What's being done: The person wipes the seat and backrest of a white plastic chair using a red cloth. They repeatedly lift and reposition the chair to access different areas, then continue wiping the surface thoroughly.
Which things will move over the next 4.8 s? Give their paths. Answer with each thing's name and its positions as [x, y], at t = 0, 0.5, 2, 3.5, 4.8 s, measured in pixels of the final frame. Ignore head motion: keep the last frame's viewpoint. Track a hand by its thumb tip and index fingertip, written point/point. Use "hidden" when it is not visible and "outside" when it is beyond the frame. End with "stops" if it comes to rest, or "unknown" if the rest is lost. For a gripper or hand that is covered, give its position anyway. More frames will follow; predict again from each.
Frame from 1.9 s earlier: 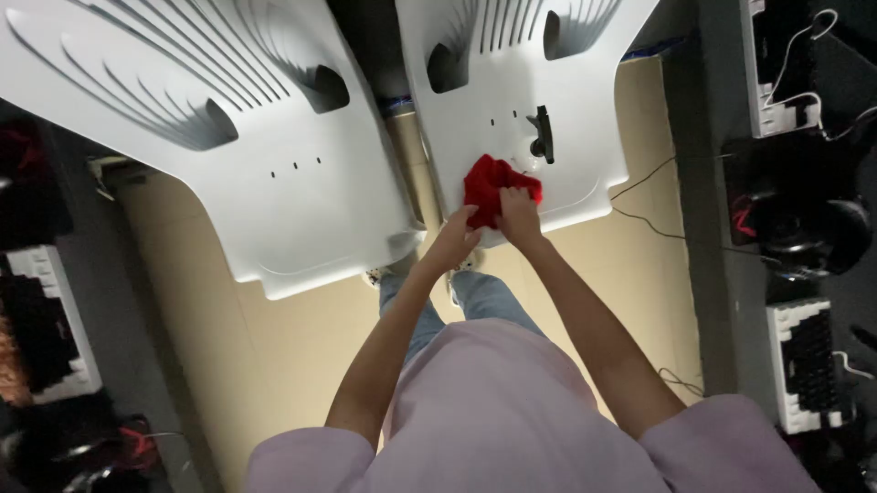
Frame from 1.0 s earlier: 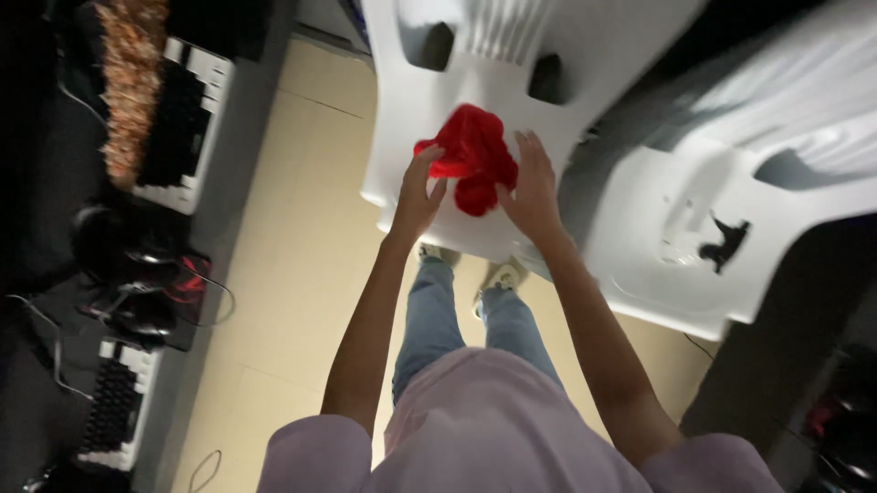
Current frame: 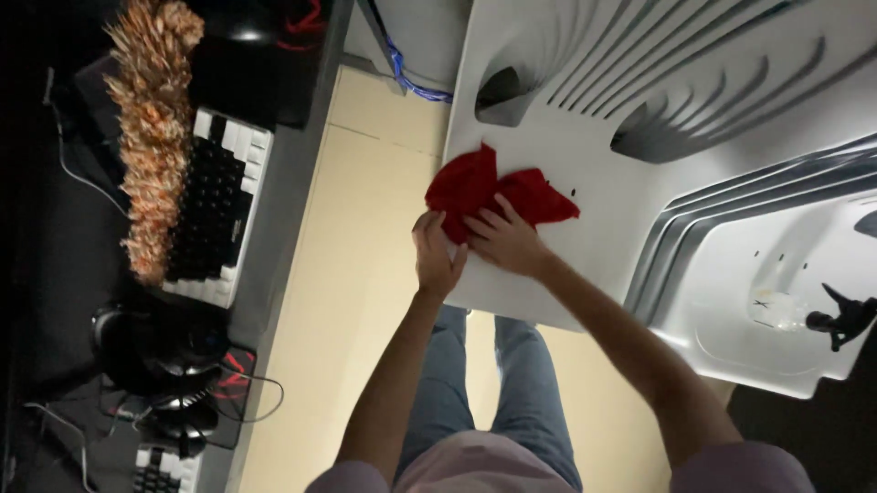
red cloth: [491, 194] [485, 183] [526, 229] [579, 269] [576, 147]
left hand: [462, 244]/[440, 212] [464, 249]/[439, 214] [541, 272]/[527, 246] [519, 298]/[501, 275] [558, 172]/[553, 124]
right hand: [480, 250]/[476, 236] [457, 196]/[471, 190] [506, 273]/[502, 245] [547, 289]/[547, 272] [575, 133]/[553, 113]

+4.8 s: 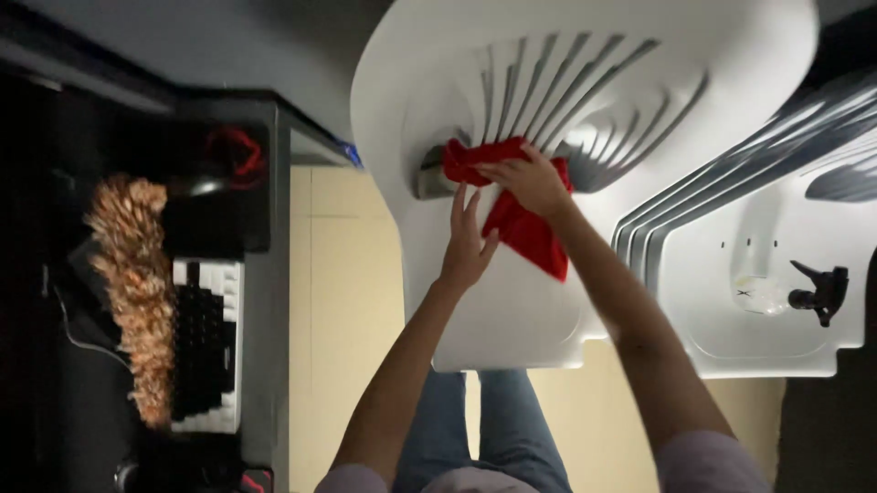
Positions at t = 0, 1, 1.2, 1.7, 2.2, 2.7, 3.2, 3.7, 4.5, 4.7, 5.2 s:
red cloth: [515, 196] [533, 14] [554, 97] [651, 2] [518, 142] [539, 179] [516, 168] [616, 28] [449, 66] [412, 83] [402, 145]
left hand: [497, 228]/[477, 190] [580, 88]/[551, 22] [570, 148]/[574, 98] [593, 104]/[599, 30] [498, 170]/[505, 127] [477, 211]/[477, 172] [470, 200]/[468, 185] [499, 116]/[503, 96] [278, 90]/[318, 16] [270, 114]/[324, 56] [301, 193]/[338, 152]
right hand: [510, 184]/[485, 173] [504, 80]/[520, 46] [522, 118]/[538, 95] [614, 33]/[658, 5] [508, 148]/[496, 138] [506, 208]/[492, 204] [547, 180]/[566, 153] [542, 45]/outside [394, 99]/[402, 38] [389, 120]/[368, 93] [377, 183]/[379, 158]

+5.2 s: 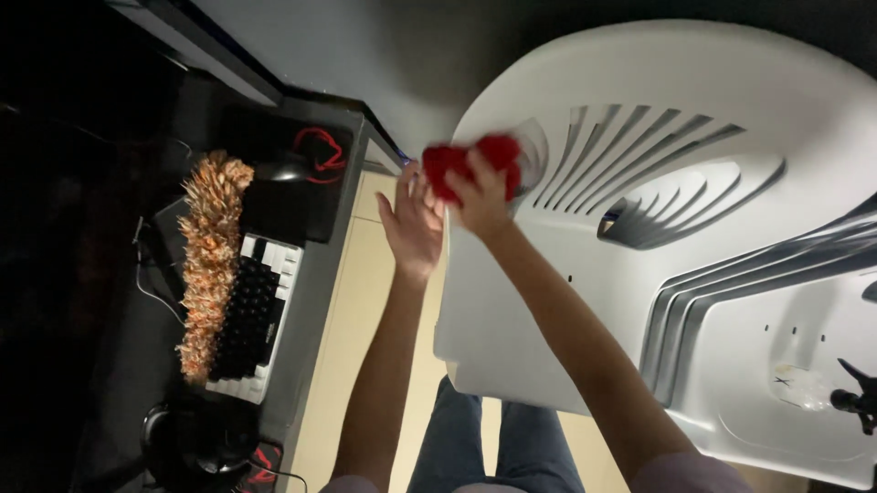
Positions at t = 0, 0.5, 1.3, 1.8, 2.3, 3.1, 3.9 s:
red cloth: [473, 167] [479, 230] [604, 89] [800, 159] [690, 248] [584, 269] [594, 315]
left hand: [378, 193]/[418, 163] [417, 242]/[437, 223] [607, 155]/[608, 94] [776, 195]/[827, 142] [668, 269]/[704, 232] [517, 283]/[516, 252] [478, 327]/[487, 311]
right hand: [442, 197]/[450, 175] [470, 255]/[444, 243] [592, 117]/[600, 99] [778, 154]/[807, 124] [667, 260]/[674, 231] [555, 271]/[559, 239] [574, 312]/[588, 276]

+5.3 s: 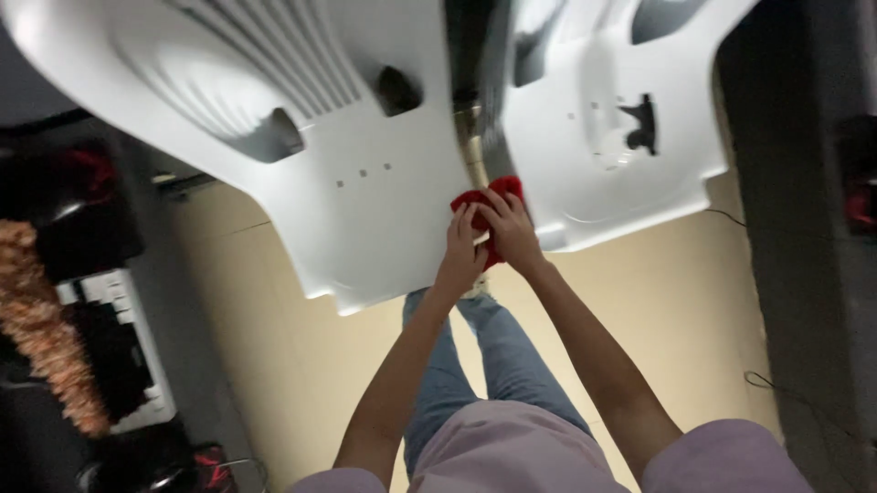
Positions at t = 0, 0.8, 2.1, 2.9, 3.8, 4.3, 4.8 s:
red cloth: [491, 215] [574, 194] stops
white plastic chair: [349, 140] [349, 140] [356, 140] [350, 144] [338, 149] [394, 247] [364, 395]
left hand: [484, 244]/[475, 204] [460, 229]/[455, 208] [321, 240]/[313, 256] [310, 247]/[301, 259] [289, 294]/[287, 299] [342, 392]/[329, 388] outside
right hand: [489, 225]/[481, 201] [469, 218]/[465, 184] [444, 186]/[481, 184] [445, 190]/[480, 183] [475, 209]/[507, 217] [531, 279]/[544, 265] [519, 372]/[526, 340]

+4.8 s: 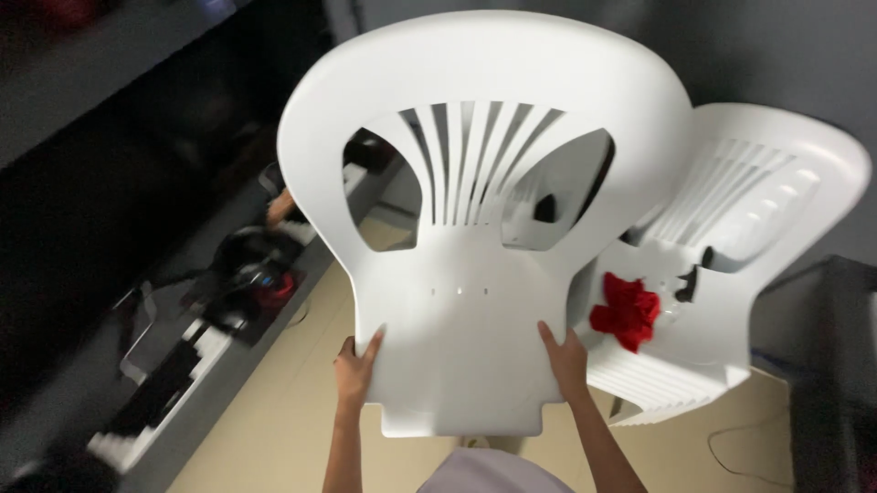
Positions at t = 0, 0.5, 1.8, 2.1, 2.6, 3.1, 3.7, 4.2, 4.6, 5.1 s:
red cloth: [626, 311] [626, 311] [626, 311] [626, 311] [626, 311] [626, 311] [626, 311] [625, 308] [605, 315] [504, 256]
white plastic chair: [462, 249] [361, 333] [295, 474] outside outside [298, 492] stops
left hand: [381, 334]/[367, 343] [298, 455]/[293, 463] outside outside outside outside [476, 430]/[478, 412] [599, 353]/[599, 344] [587, 324]/[586, 315] [496, 266]/[491, 256]
right hand: [541, 324]/[551, 330] [462, 382]/[476, 374] [365, 448]/[380, 440] [353, 462]/[371, 455] [347, 466]/[352, 437] outside/[337, 467] [514, 403]/[531, 375] [611, 333]/[636, 303] [603, 314]/[620, 305] [504, 262]/[516, 239]

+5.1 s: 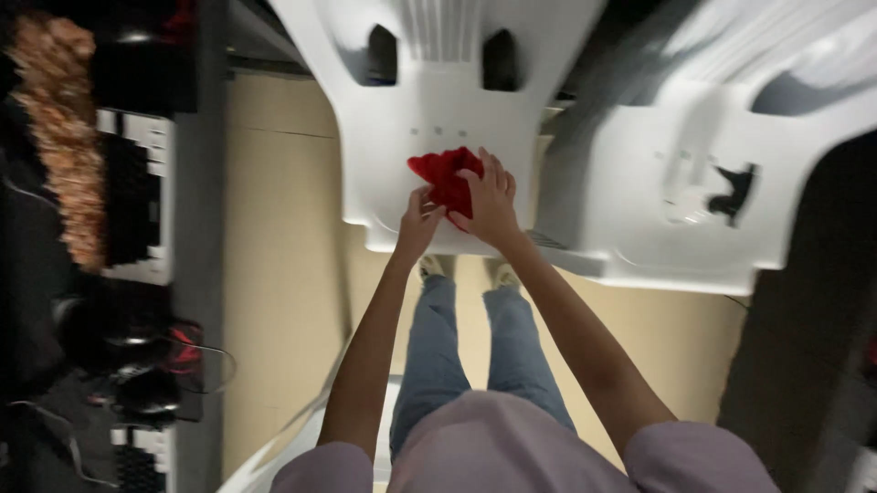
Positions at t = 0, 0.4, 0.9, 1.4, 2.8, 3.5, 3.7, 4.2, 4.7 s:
red cloth: [449, 179] [439, 140] [426, 174] [380, 166] [382, 193] [464, 145] [421, 158] [496, 160] [505, 206]
left hand: [442, 207]/[432, 186] [385, 178]/[368, 150] [372, 173]/[339, 152] [347, 175]/[333, 162] [348, 202]/[325, 178] [430, 214]/[404, 181] [433, 218]/[407, 188] [462, 209]/[437, 179] [480, 228]/[466, 199]
right hand: [451, 212]/[461, 170] [419, 157]/[412, 122] [429, 200]/[408, 173] [355, 179]/[355, 156] [361, 215]/[361, 180] [441, 167]/[438, 134] [401, 183]/[398, 155] [483, 184]/[473, 151] [485, 231]/[487, 198]

